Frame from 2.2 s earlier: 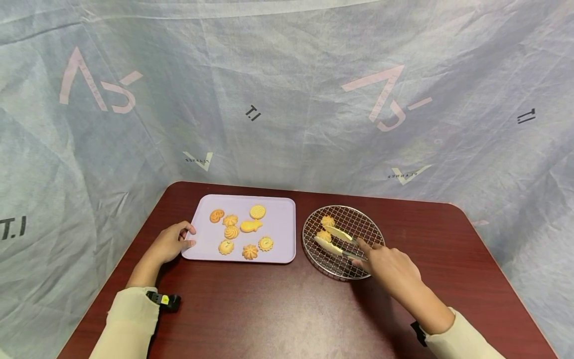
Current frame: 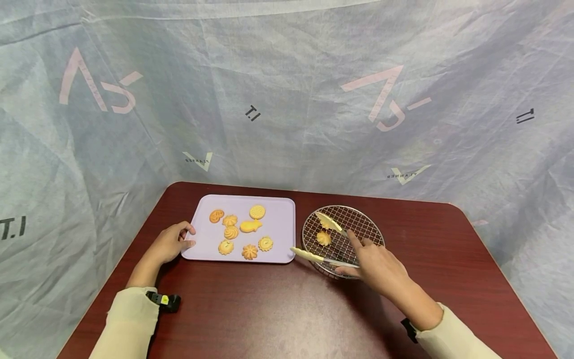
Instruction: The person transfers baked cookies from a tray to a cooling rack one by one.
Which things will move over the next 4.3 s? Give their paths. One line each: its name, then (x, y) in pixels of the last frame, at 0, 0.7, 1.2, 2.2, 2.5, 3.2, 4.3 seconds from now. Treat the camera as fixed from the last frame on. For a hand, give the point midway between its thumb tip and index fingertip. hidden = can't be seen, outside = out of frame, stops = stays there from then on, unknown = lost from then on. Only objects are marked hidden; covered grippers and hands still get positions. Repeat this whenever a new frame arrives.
metal tongs with yellow tips: (334, 246) (323, 247) (313, 246) (297, 246) (294, 247) (289, 250) (294, 244)
right hand: (343, 251) (332, 250) (322, 247) (304, 248) (300, 250) (296, 254) (303, 249)

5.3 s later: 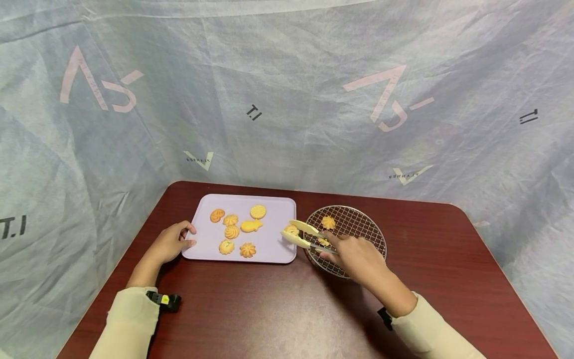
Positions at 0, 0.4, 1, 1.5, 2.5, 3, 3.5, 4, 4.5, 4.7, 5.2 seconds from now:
metal tongs with yellow tips: (314, 240) (322, 239) (335, 237) (346, 236) (365, 230) (367, 230) (368, 230) (367, 229) (366, 229) (365, 229) (362, 231)
round swirl cookie with dark center: (291, 231) (299, 229) (311, 226) (323, 224) (343, 219) stops
right hand: (323, 245) (331, 242) (344, 241) (354, 239) (370, 233) (373, 233) (375, 234) (375, 233) (373, 232) (372, 231) (369, 235)

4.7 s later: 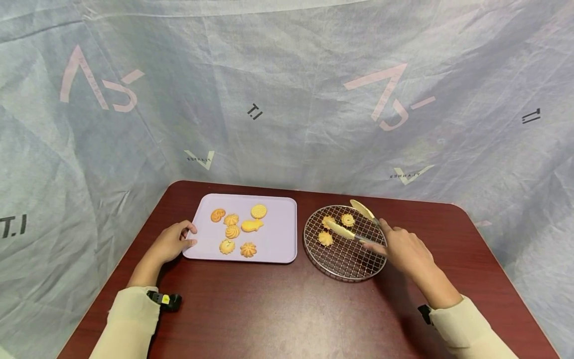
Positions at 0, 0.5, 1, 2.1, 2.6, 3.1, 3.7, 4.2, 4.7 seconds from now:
metal tongs with yellow tips: (366, 229) (363, 231) (354, 236) (324, 240) (307, 244) (297, 247) (287, 246) (281, 247) (275, 249)
right hand: (373, 231) (370, 235) (361, 239) (331, 242) (315, 247) (305, 250) (294, 248) (288, 250) (281, 251)

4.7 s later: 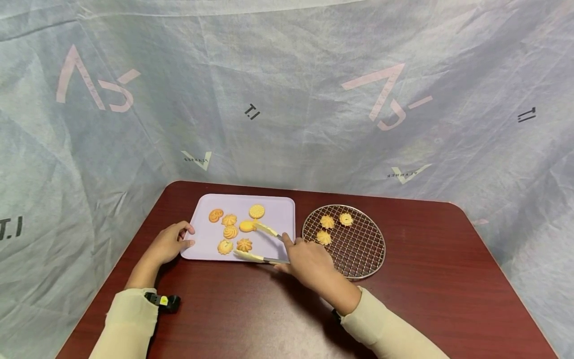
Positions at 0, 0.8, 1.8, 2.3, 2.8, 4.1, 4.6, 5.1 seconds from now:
metal tongs with yellow tips: (274, 249) (268, 252) (280, 247) (289, 244) (300, 242) (341, 244) (357, 245) (367, 248)
browned flower-shaped cookie: (245, 245) (246, 243) (256, 238) (264, 234) (275, 231) (315, 229) (332, 230) (342, 234)
right hand: (280, 251) (276, 255) (289, 252) (297, 248) (309, 249) (350, 248) (365, 250) (375, 254)

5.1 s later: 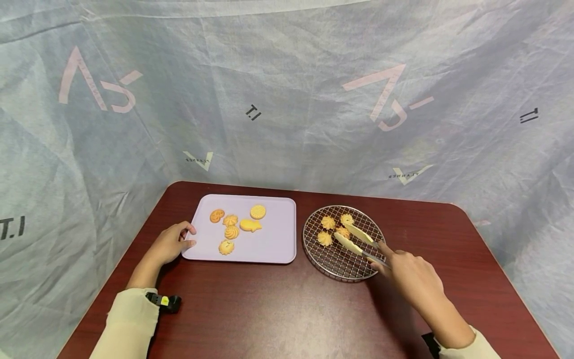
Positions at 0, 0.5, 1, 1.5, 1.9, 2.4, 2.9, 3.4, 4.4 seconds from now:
metal tongs with yellow tips: (368, 248) (369, 252) (369, 252) (367, 251) (362, 250) (352, 250) (339, 248) (326, 247) (301, 246)
right hand: (376, 255) (377, 257) (377, 257) (375, 255) (371, 253) (360, 253) (348, 251) (334, 250) (308, 250)

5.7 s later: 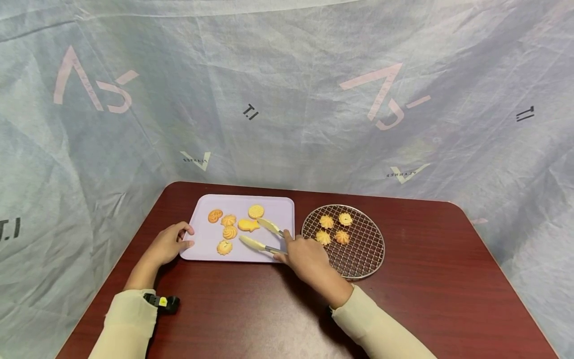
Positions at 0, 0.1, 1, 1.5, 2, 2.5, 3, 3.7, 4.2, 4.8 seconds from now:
metal tongs with yellow tips: (274, 241) (274, 240) (274, 237) (276, 236) (279, 237) (287, 237) (301, 237) (324, 237) (343, 239) (365, 241)
fish-shaped cookie: (248, 225) (248, 225) (246, 225) (247, 226) (249, 224) (256, 223) (270, 220) (291, 217) (311, 215) (333, 216)
right hand: (280, 244) (279, 244) (281, 241) (283, 242) (286, 242) (294, 242) (309, 244) (332, 244) (352, 245) (375, 249)

